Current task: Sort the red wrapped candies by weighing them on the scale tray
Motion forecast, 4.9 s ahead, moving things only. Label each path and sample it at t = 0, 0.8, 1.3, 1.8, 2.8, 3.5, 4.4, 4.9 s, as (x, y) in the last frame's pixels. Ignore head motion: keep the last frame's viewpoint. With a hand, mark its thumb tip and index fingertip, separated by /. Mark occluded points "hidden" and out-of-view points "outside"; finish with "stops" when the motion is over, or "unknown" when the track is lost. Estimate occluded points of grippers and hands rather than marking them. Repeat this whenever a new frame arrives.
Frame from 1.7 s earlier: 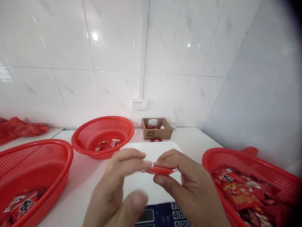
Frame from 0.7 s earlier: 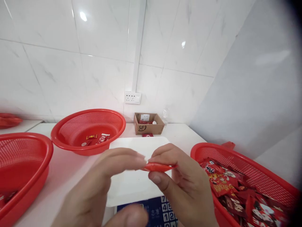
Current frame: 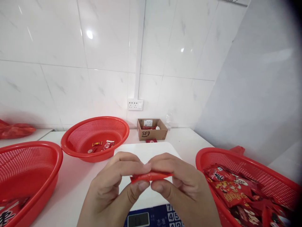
small orange-red wrapped candy: (151, 177) (152, 182) (148, 182) (146, 182) (141, 170) (147, 188) (138, 183) (141, 173)
left hand: (146, 180)/(150, 172) (148, 184)/(154, 181) (146, 183)/(152, 179) (144, 185)/(148, 185) (142, 168)/(139, 183) (152, 177)/(148, 195) (151, 178)/(140, 203) (147, 171)/(148, 174)
right hand: (149, 181)/(144, 175) (158, 180)/(153, 182) (157, 180)/(150, 183) (152, 182)/(149, 176) (145, 175)/(143, 180) (151, 170)/(156, 188) (153, 182)/(152, 196) (154, 177)/(151, 183)

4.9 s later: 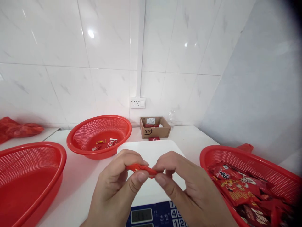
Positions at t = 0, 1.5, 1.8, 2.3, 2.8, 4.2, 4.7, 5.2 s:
small orange-red wrapped candy: (143, 170) (154, 173) (151, 176) (151, 173) (154, 176) hidden (168, 164) (168, 164)
left hand: (148, 168)/(150, 171) (148, 176)/(152, 171) (142, 178)/(135, 177) (145, 171)/(138, 169) (148, 171)/(149, 186) (114, 167)/(106, 150) (130, 165)/(128, 148) (149, 169)/(146, 153)
right hand: (156, 174)/(153, 180) (157, 173)/(150, 174) (152, 175)/(145, 179) (152, 173)/(152, 181) (143, 189)/(159, 192) (151, 174)/(150, 157) unknown

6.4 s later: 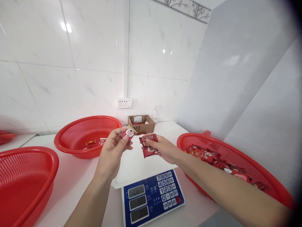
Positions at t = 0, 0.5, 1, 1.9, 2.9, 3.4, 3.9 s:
small orange-red wrapped candy: (154, 145) (154, 145) (154, 145) (153, 144) (144, 148) stops
dark red packet with white label: (150, 148) (144, 160) (144, 164) (146, 164) (138, 162) stops
dark red packet with white label: (148, 139) (148, 142) (146, 160) stops
small pink and white wrapped candy: (128, 134) (128, 134) (132, 137) (140, 148) (136, 149) stops
left hand: (130, 134)/(129, 131) (129, 135)/(128, 127) (134, 139)/(132, 131) (148, 168)/(148, 158) (140, 151)/(138, 145) (140, 152)/(139, 146) (139, 155)/(139, 148)
right hand: (144, 139)/(142, 139) (146, 144)/(143, 141) (147, 165)/(141, 160) (151, 147)/(148, 143) (196, 168)/(189, 151) (197, 151)/(194, 150) (166, 168)/(158, 155)

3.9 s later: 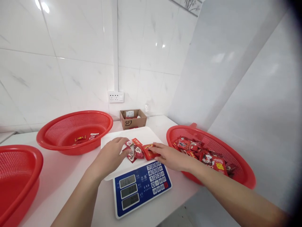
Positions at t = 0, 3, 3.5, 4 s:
red snack packet with yellow lettering: (150, 152) (142, 147) (139, 146) (143, 148)
right hand: (155, 158)/(148, 147) (140, 138)/(139, 136) (136, 146)/(133, 141) (141, 143)/(136, 139)

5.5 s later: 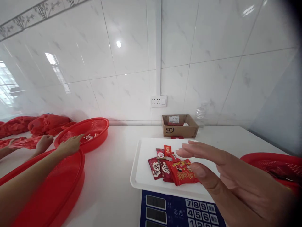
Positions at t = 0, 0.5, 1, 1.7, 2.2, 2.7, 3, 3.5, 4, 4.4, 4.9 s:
dark red packet with white label: (155, 168) (155, 168) (155, 168) (155, 168) (155, 168) (155, 168) (155, 168) (155, 168) (156, 168) (146, 162) hidden
red plastic mesh basket: (45, 189) (83, 150) (108, 125) (125, 130) (111, 137) (97, 123) (118, 122) (122, 132) stops
right hand: (192, 166)/(181, 147) (188, 168)/(178, 151) (195, 180)/(183, 160) (192, 183)/(179, 166) (194, 182)/(182, 167) (189, 177)/(178, 165) (189, 188)/(174, 171) (180, 176)/(168, 162) (175, 168)/(169, 153) (175, 171)/(171, 157) (176, 168)/(173, 156)

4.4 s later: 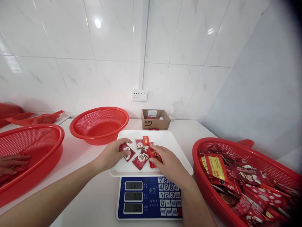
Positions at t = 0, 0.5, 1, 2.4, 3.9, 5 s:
small orange-red wrapped candy: (146, 141) (146, 141) (146, 141) (131, 128) hidden hidden
dark red packet with white label: (141, 160) (141, 160) (141, 151) hidden hidden hidden
red snack packet with yellow lettering: (154, 156) (154, 155) (155, 154) (155, 154) (122, 117) hidden
left hand: (130, 151)/(131, 144) (115, 125)/(114, 124) (143, 154)/(141, 151) (128, 128)/(129, 131) (123, 115)/(120, 121) (119, 129)/(121, 120)
right hand: (152, 157)/(149, 146) (153, 154)/(151, 145) (154, 154)/(152, 143) (154, 154)/(153, 144) (154, 152)/(157, 134) (230, 201)/(231, 168)

